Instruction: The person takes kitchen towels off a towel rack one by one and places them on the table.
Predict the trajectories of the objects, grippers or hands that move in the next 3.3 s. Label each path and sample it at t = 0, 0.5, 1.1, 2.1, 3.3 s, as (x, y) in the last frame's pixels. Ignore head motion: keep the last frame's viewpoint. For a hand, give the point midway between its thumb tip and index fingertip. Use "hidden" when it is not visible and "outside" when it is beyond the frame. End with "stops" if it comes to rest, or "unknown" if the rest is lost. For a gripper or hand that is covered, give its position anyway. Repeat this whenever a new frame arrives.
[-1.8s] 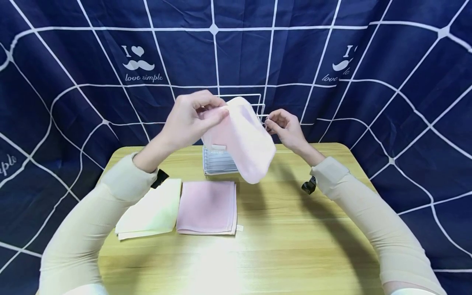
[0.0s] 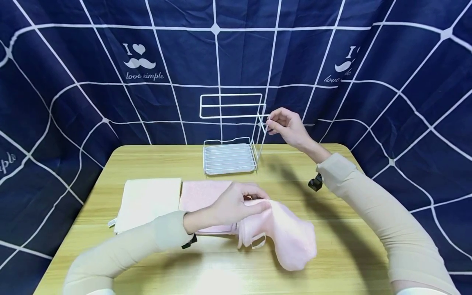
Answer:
light pink towel with white label: (279, 231) (279, 238) (272, 224) (268, 210) (269, 208)
left hand: (277, 205) (279, 212) (272, 196) (266, 186) (266, 186)

